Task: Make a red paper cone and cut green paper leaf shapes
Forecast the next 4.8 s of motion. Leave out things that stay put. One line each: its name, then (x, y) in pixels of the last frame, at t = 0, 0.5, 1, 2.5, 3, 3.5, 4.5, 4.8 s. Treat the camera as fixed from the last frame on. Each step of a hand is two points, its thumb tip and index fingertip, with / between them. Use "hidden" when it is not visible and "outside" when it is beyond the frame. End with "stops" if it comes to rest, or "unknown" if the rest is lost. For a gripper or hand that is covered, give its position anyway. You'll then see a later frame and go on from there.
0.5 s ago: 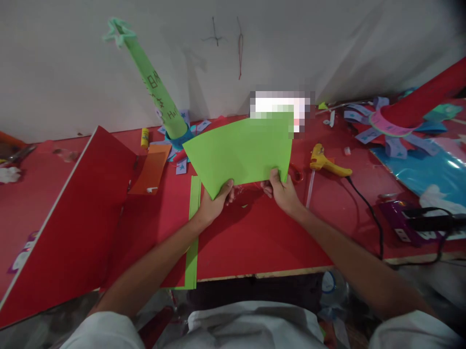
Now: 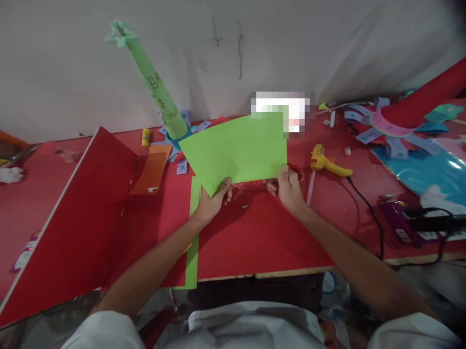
large green paper sheet: (237, 151) (249, 159) (251, 157) (250, 194) (255, 189) (257, 179) (246, 178) (256, 170)
left hand: (231, 176)/(227, 193) (226, 172)/(223, 191) (217, 168)/(213, 182) unknown
right hand: (285, 164)/(275, 185) (272, 163)/(281, 178) (274, 161)/(286, 178) (261, 175)/(258, 164) (266, 168)/(268, 173) (268, 168)/(272, 177) (272, 168)/(264, 158) (271, 164)/(274, 161)

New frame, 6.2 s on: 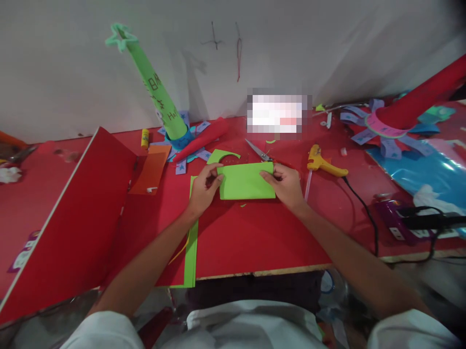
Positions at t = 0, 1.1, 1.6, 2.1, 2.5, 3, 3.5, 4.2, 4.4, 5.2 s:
large green paper sheet: (247, 181) (248, 185) (247, 185) (247, 184) (247, 185) (243, 188) (247, 213) (252, 193) stops
left hand: (225, 176)/(222, 166) (224, 177)/(220, 171) (224, 177)/(219, 171) (224, 177)/(219, 172) (224, 177)/(222, 173) (221, 175)/(221, 172) (233, 189)/(236, 187) (228, 180)/(221, 184) (229, 181)/(221, 181) (227, 177)/(220, 179)

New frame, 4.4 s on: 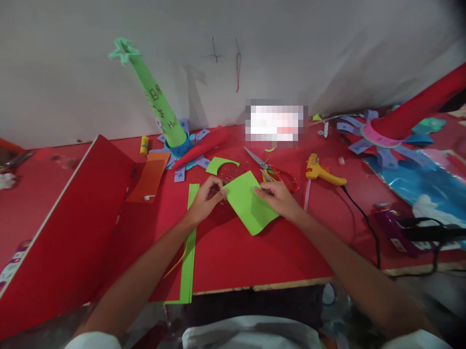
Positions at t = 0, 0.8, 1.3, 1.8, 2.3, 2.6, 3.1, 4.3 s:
left hand: (228, 190)/(220, 190) (226, 186)/(219, 188) (225, 185)/(219, 182) (229, 191)/(222, 205) (235, 206)/(229, 214) (235, 200)/(224, 216) (239, 207)/(229, 219) (239, 209)/(233, 219)
right hand: (251, 188)/(271, 197) (252, 188)/(272, 197) (252, 188)/(271, 198) (252, 190)/(270, 200) (251, 190)/(267, 201) (251, 190)/(264, 201) (252, 189)/(264, 201) (255, 189)/(260, 203)

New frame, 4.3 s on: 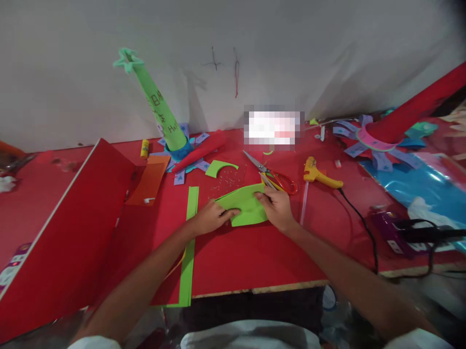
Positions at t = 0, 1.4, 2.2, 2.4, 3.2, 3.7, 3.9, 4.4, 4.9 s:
large green paper sheet: (245, 205) (244, 204) (249, 196) (247, 201) stops
left hand: (239, 212)/(232, 221) (242, 213)/(242, 208) (238, 208)/(227, 218) (238, 207)/(232, 215) (236, 202)/(222, 219) (228, 192)/(224, 201) (227, 190)/(225, 195) (223, 187)/(221, 186) (222, 186)/(217, 190)
right hand: (254, 192)/(259, 206) (252, 192)/(264, 206) (261, 185)/(273, 201) (255, 188)/(268, 202) (247, 190)/(256, 201) (248, 191)/(262, 201) stops

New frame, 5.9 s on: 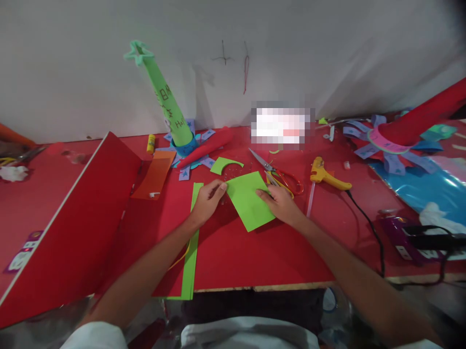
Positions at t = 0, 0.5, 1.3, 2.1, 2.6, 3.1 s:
large green paper sheet: (251, 201) (250, 201) (251, 209) (245, 185) (248, 192) (249, 196)
left hand: (227, 184)/(222, 196) (232, 189)/(222, 206) (244, 208)/(232, 215) (242, 205)/(237, 213) (244, 214)/(247, 209) (246, 215)/(245, 216)
right hand: (255, 190)/(269, 200) (254, 191)/(266, 202) (255, 197)/(256, 207) (258, 191)/(266, 203) (258, 195)/(265, 207) (255, 194)/(259, 204)

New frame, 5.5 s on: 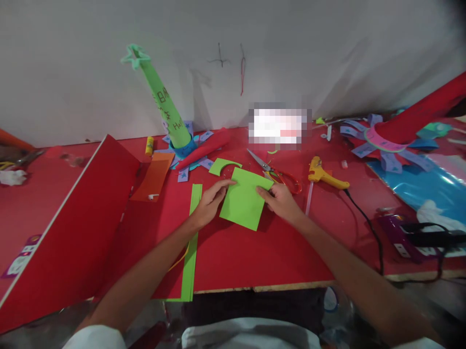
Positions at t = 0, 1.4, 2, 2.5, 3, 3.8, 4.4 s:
large green paper sheet: (245, 198) (245, 197) (248, 205) (247, 186) (243, 178) (236, 170) (229, 165)
left hand: (228, 190)/(234, 183) (234, 193)/(221, 206) (231, 191)/(222, 200) (228, 186)/(220, 199) (235, 195)/(223, 211) (230, 188)/(221, 205) (226, 183)/(218, 201)

